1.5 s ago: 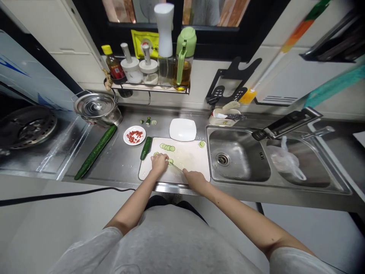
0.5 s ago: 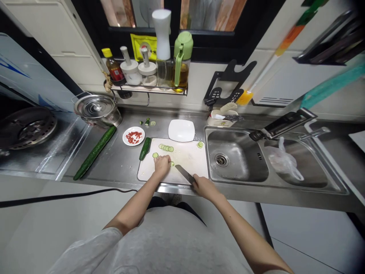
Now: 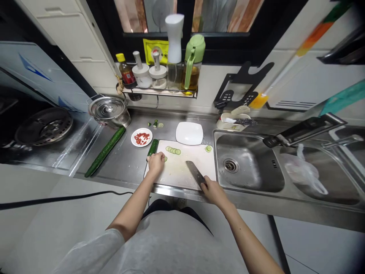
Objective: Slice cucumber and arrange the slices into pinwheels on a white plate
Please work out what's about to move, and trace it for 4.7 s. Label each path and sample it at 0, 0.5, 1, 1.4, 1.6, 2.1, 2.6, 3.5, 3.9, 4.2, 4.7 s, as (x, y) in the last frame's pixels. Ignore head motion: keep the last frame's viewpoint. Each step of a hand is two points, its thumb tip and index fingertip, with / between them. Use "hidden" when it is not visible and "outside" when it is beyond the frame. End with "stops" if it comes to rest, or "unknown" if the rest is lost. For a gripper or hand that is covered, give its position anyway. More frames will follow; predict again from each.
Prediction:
kitchen knife: (196, 174) (197, 172) (198, 172) (199, 173) (199, 173) (186, 174) (183, 172) (181, 171) (181, 172) (183, 174) (187, 179)
thin cucumber slice: (179, 151) (179, 151) (179, 151) (178, 152) (178, 157) (174, 164) stops
left hand: (164, 158)/(164, 159) (161, 154)/(161, 155) (177, 151)/(177, 148) (177, 151)/(179, 151) (176, 155)/(177, 155) (169, 162)/(172, 161) (170, 163)/(173, 162) stops
right hand: (203, 183)/(203, 182) (203, 182)/(204, 181) (204, 181)/(205, 181) (206, 182)/(206, 181) (206, 182)/(206, 181) (195, 184)/(193, 182) (191, 182)/(189, 179) (191, 182)/(187, 178) (191, 182)/(187, 179) (193, 185)/(189, 181) (197, 190)/(195, 187)

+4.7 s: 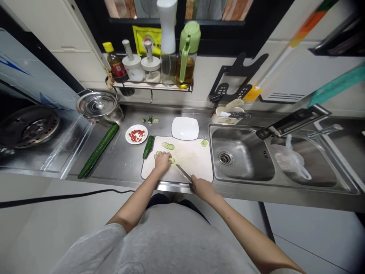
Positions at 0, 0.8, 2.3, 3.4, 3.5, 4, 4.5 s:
kitchen knife: (185, 174) (194, 167) (195, 167) (179, 166) (178, 166) stops
thin cucumber slice: (172, 161) (160, 153) hidden hidden hidden hidden hidden
thin cucumber slice: (172, 147) (172, 147) (173, 147) (170, 159) stops
left hand: (170, 160)/(171, 158) (156, 153)/(159, 153) (172, 145)/(173, 146) (165, 157)/(169, 155) stops
right hand: (195, 184)/(193, 181) (200, 176)/(200, 172) (201, 176)/(201, 174) (188, 175)/(186, 172) stops

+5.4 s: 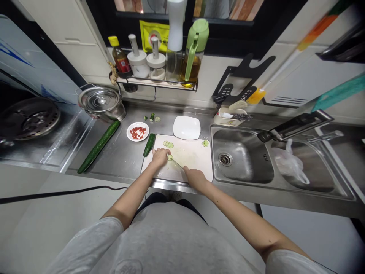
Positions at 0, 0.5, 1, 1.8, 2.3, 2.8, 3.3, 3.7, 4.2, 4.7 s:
kitchen knife: (179, 165) (184, 171) (192, 167) (192, 166) (193, 165) (194, 165) (184, 169) (181, 167) stops
thin cucumber slice: (171, 158) (170, 157) (171, 158) (160, 151) hidden hidden hidden hidden hidden hidden
thin cucumber slice: (171, 145) (171, 145) (171, 145) (171, 145) (171, 145) (173, 148) (172, 159) stops
left hand: (166, 157)/(170, 155) (166, 156)/(169, 155) (169, 156)/(171, 156) (157, 150)/(159, 152) (171, 145)/(172, 142) (171, 148)/(173, 148) (169, 156)/(171, 156) stops
right hand: (191, 175)/(186, 171) (194, 181)/(190, 177) (198, 177)/(198, 175) (197, 176)/(198, 174) (199, 175)/(199, 174) (199, 176)/(199, 174) (192, 179)/(190, 176) (190, 176)/(188, 173) stops

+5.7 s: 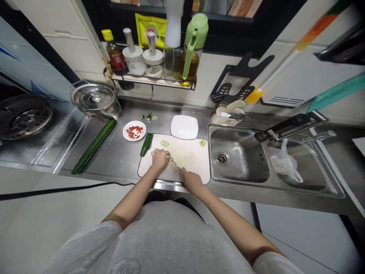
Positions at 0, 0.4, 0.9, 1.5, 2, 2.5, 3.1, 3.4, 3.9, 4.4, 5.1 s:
kitchen knife: (178, 167) (181, 172) (188, 166) (190, 161) (190, 161) (189, 160) (183, 166) (180, 167) (179, 165) (178, 164) (181, 169)
thin cucumber slice: (171, 159) (171, 158) (171, 159) (158, 150) hidden hidden hidden hidden hidden hidden hidden
thin cucumber slice: (166, 144) (166, 144) (166, 144) (166, 144) (166, 143) (168, 143) (172, 159) stops
left hand: (168, 158)/(170, 156) (168, 158)/(170, 156) (169, 158)/(171, 159) (155, 150)/(158, 150) (166, 144)/(165, 142) (166, 143)/(168, 142) (166, 156)/(170, 155) stops
right hand: (187, 176)/(183, 172) (191, 182)/(187, 177) (194, 177)/(194, 174) (195, 171)/(195, 170) (195, 170)/(195, 169) (195, 171)/(195, 169) (191, 176)/(190, 174) (189, 177)/(187, 175) (188, 176)/(186, 173) (189, 176)/(185, 172) (192, 182)/(188, 177)

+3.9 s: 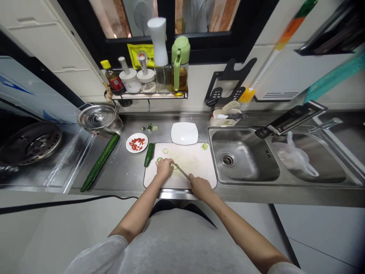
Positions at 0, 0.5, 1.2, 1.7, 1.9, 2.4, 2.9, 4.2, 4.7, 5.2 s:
kitchen knife: (182, 172) (181, 171) (185, 175) (193, 175) (194, 172) (193, 170) (193, 169) (183, 172) (181, 171) (180, 170)
thin cucumber slice: (175, 166) (175, 166) (176, 166) (177, 167) (176, 167) (160, 160) hidden hidden hidden hidden
thin cucumber slice: (165, 151) (165, 151) (165, 151) (165, 151) (165, 151) (165, 151) (165, 150) (173, 165) stops
left hand: (171, 167)/(174, 164) (171, 166)/(174, 164) (171, 166)/(173, 163) (173, 165)/(175, 165) (173, 165)/(176, 165) (156, 159)/(159, 158) (165, 151)/(163, 150) (169, 162)/(171, 161) stops
right hand: (193, 182)/(191, 180) (194, 182)/(189, 179) (198, 188)/(193, 183) (202, 185)/(201, 182) (203, 182)/(202, 180) (201, 180)/(201, 178) (202, 179)/(201, 177) (193, 182)/(191, 178) (191, 181)/(189, 177) (191, 180)/(187, 177)

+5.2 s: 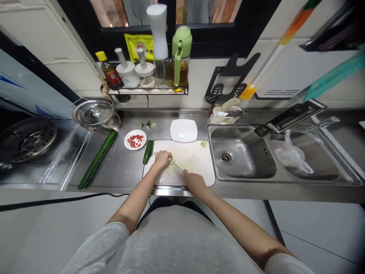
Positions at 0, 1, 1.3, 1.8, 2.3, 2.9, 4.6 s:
kitchen knife: (179, 167) (183, 173) (185, 174) (186, 175) (187, 174) (205, 167) (207, 165)
thin cucumber slice: (172, 161) (173, 162) (174, 162) (172, 161) (159, 157) (160, 157) hidden
left hand: (169, 160)/(171, 160) (169, 161)/(171, 160) (169, 161)/(172, 160) (169, 162)/(172, 161) (154, 157)/(158, 155) (160, 157)/(161, 154) (174, 137)/(172, 133)
right hand: (190, 178)/(186, 175) (197, 185)/(192, 181) (197, 186)/(192, 182) (197, 185)/(193, 182) (196, 184)/(193, 180) (209, 164)/(208, 166) unknown

